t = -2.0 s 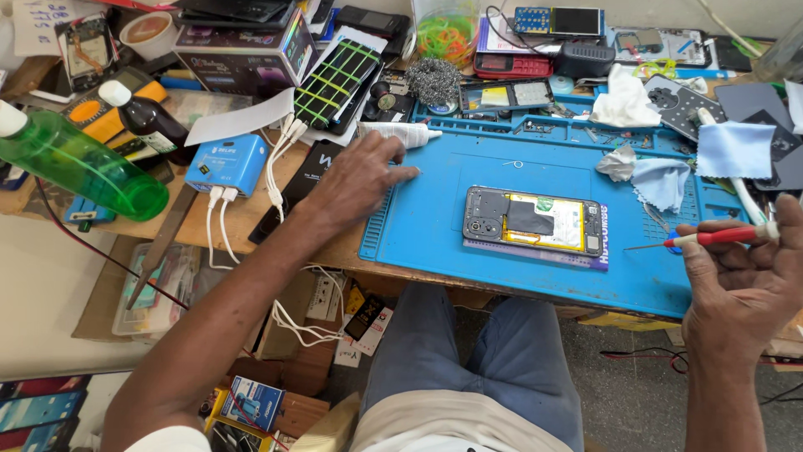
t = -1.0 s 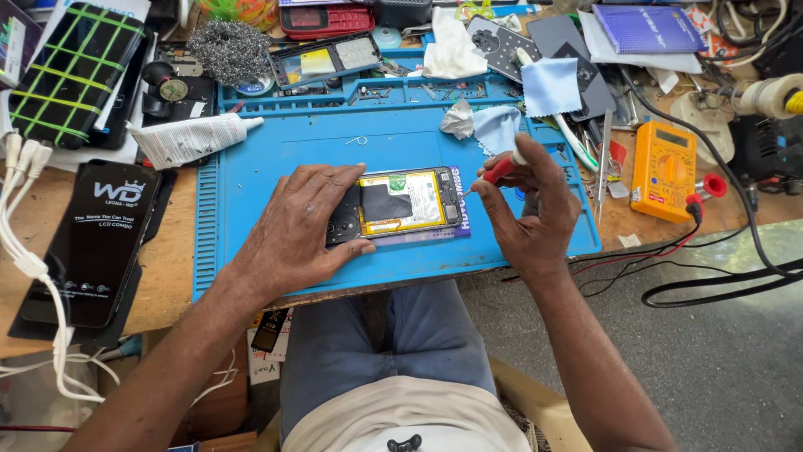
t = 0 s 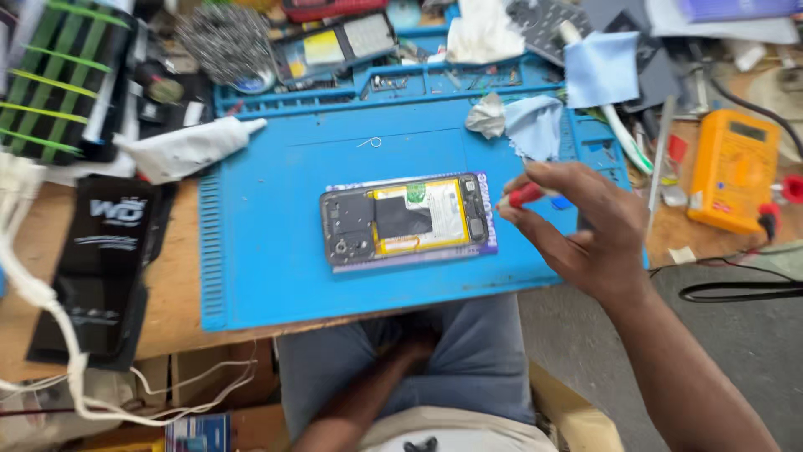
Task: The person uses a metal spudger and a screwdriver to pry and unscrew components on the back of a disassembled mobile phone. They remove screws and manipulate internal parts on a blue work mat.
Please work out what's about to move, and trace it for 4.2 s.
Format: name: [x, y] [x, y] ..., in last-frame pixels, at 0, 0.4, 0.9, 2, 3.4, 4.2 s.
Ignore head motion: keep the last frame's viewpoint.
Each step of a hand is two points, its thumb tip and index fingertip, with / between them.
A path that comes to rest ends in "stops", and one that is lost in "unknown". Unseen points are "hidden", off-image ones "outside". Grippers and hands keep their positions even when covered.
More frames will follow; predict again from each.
red and white screwdriver: [524, 195] [538, 93] outside hidden outside outside
opened smartphone with yellow-edged battery: [404, 220] [404, 220] [404, 220] [404, 220] [389, 147] [359, 131]
left hand: [446, 314]/[450, 320] [428, 222]/[428, 229] [492, 303]/[489, 296] unknown
right hand: [512, 218]/[528, 167] [517, 130]/[538, 44] outside unknown

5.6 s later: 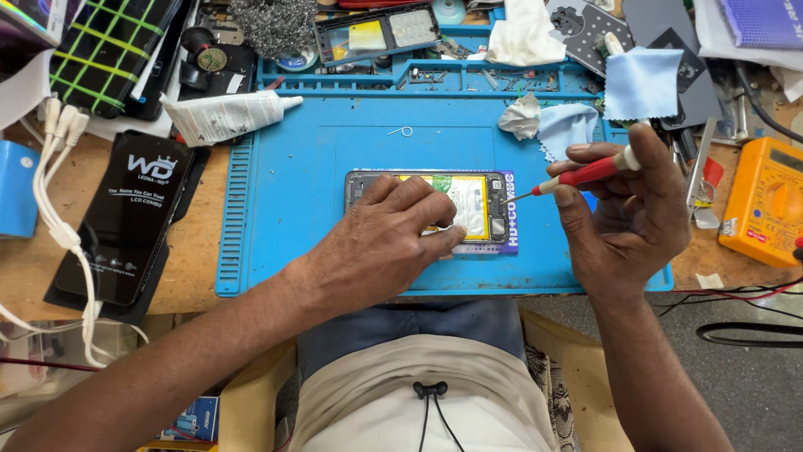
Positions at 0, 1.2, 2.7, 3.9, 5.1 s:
red and white screwdriver: [582, 175] [570, 163] [541, 158] [540, 148] [567, 149]
left hand: [443, 254]/[457, 233] [450, 286]/[466, 207] [523, 192]/[548, 136] [531, 175]/[563, 87] [493, 184]/[502, 173]
right hand: [562, 187]/[638, 137] [549, 178]/[617, 124] [522, 180]/[538, 120] [526, 166]/[536, 110] [551, 170]/[593, 97]

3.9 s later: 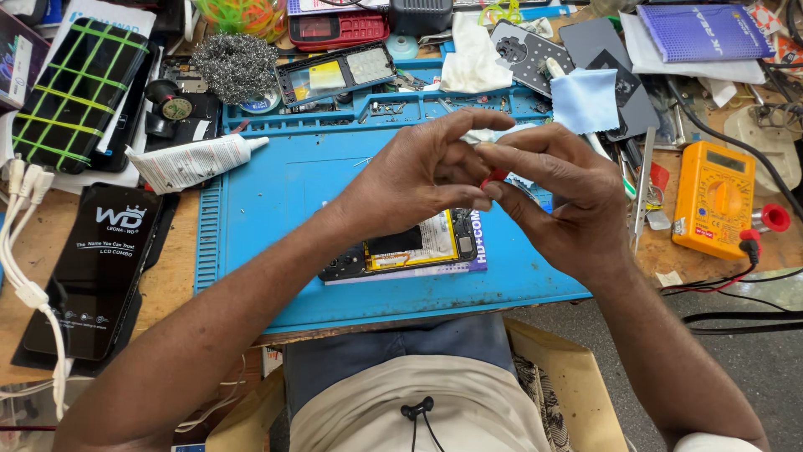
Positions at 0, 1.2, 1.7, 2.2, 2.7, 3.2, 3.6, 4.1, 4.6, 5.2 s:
red and white screwdriver: [497, 176] [524, 173] [586, 169] [612, 186] [583, 193] [581, 192] [592, 189] [507, 204] stops
long metal tweezers: [644, 182] [644, 182] [644, 182] [644, 182] [644, 182] [644, 182] [644, 182] [644, 182] [645, 172] [573, 230]
opened smartphone with yellow-edged battery: [399, 245] [402, 247] [398, 240] [406, 242] [425, 226] [425, 226] [413, 233] [405, 237] [404, 236] [401, 225]
left hand: [492, 201]/[512, 118] [459, 210]/[466, 200] [462, 217]/[463, 215] [476, 219]/[472, 208] [336, 160]/[329, 152] [268, 168]/[276, 168] [420, 263]/[419, 202] [391, 217]/[414, 207] [427, 217]/[436, 178] [439, 267]/[442, 186]
right hand: [484, 194]/[485, 144] [510, 195]/[536, 129] [567, 183]/[636, 124] [604, 201]/[672, 158] [611, 195]/[600, 189] [596, 195]/[596, 176] [582, 195]/[638, 152] [579, 175]/[590, 135] [640, 220]/[651, 197] [536, 241]/[540, 224]

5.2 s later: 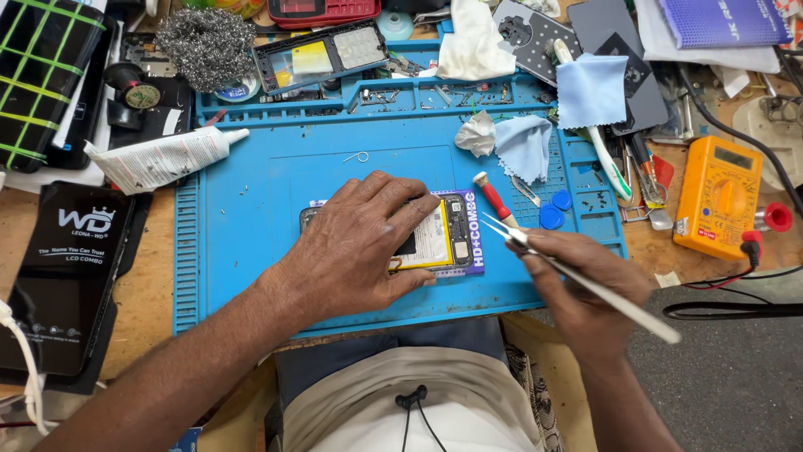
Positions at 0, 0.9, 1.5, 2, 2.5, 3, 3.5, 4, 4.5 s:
long metal tweezers: [580, 279] [544, 279] [529, 283] [530, 284] [543, 323] [533, 330] [530, 308] [524, 306] [510, 311]
left hand: [429, 286]/[432, 198] [424, 282]/[427, 196] [424, 284]/[426, 201] [426, 288]/[428, 203] [424, 304]/[434, 207] [422, 307]/[436, 205] [420, 302]/[433, 201] stops
right hand: [532, 258]/[538, 241] [492, 256]/[498, 228] [484, 263]/[489, 235] [485, 264]/[489, 236] [489, 298]/[493, 275] [482, 306]/[487, 283] [484, 288]/[491, 265] [480, 283]/[484, 262] [473, 281]/[475, 263]

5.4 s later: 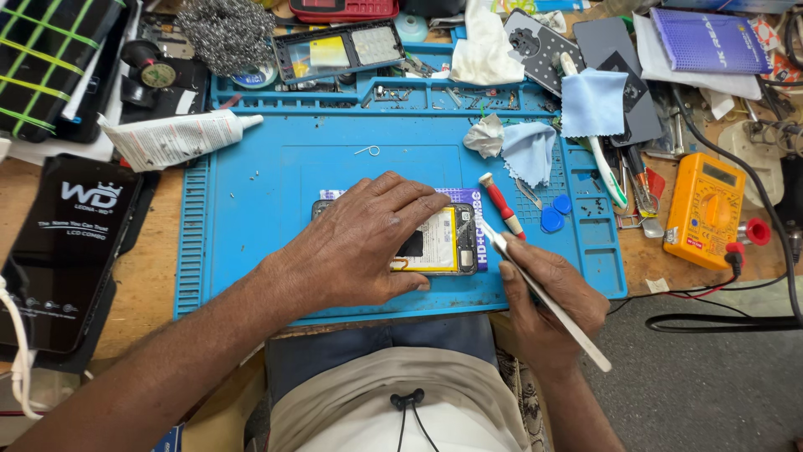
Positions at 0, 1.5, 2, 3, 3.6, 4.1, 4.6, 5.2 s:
long metal tweezers: [543, 296] [525, 293] [549, 281] [576, 272] [528, 304] [504, 307] [523, 314] [544, 301]
right hand: [503, 261]/[511, 242] [487, 263]/[492, 242] [497, 253]/[502, 231] [521, 251]/[520, 231] [486, 276]/[493, 256] [471, 270]/[476, 253] [488, 274]/[495, 262] [500, 271]/[507, 251]

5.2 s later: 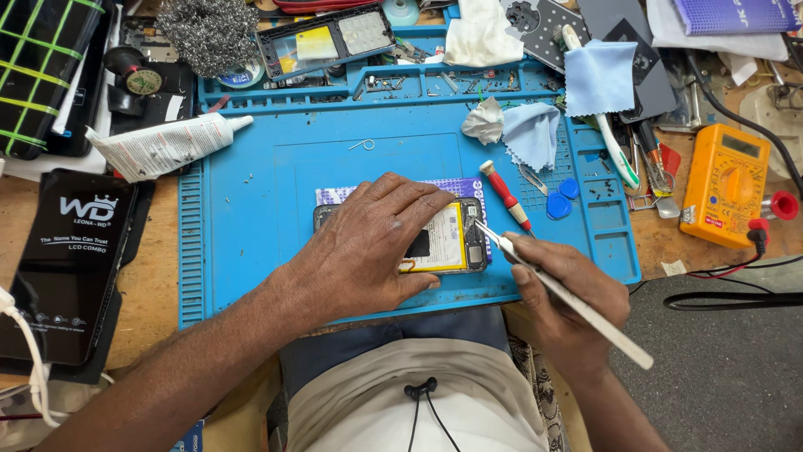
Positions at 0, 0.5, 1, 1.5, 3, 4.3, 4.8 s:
long metal tweezers: [562, 294] [572, 239] [552, 247] [537, 268] [536, 282] [547, 301] [560, 302]
left hand: [431, 291]/[448, 195] [426, 292]/[447, 221] [427, 290]/[445, 218] [428, 292]/[444, 220] [428, 293]/[443, 225] stops
right hand: [515, 265]/[521, 243] [509, 231]/[505, 217] [488, 229]/[492, 213] [481, 241]/[486, 224] [481, 250]/[486, 236] [499, 274]/[507, 253] [513, 275]/[518, 256]

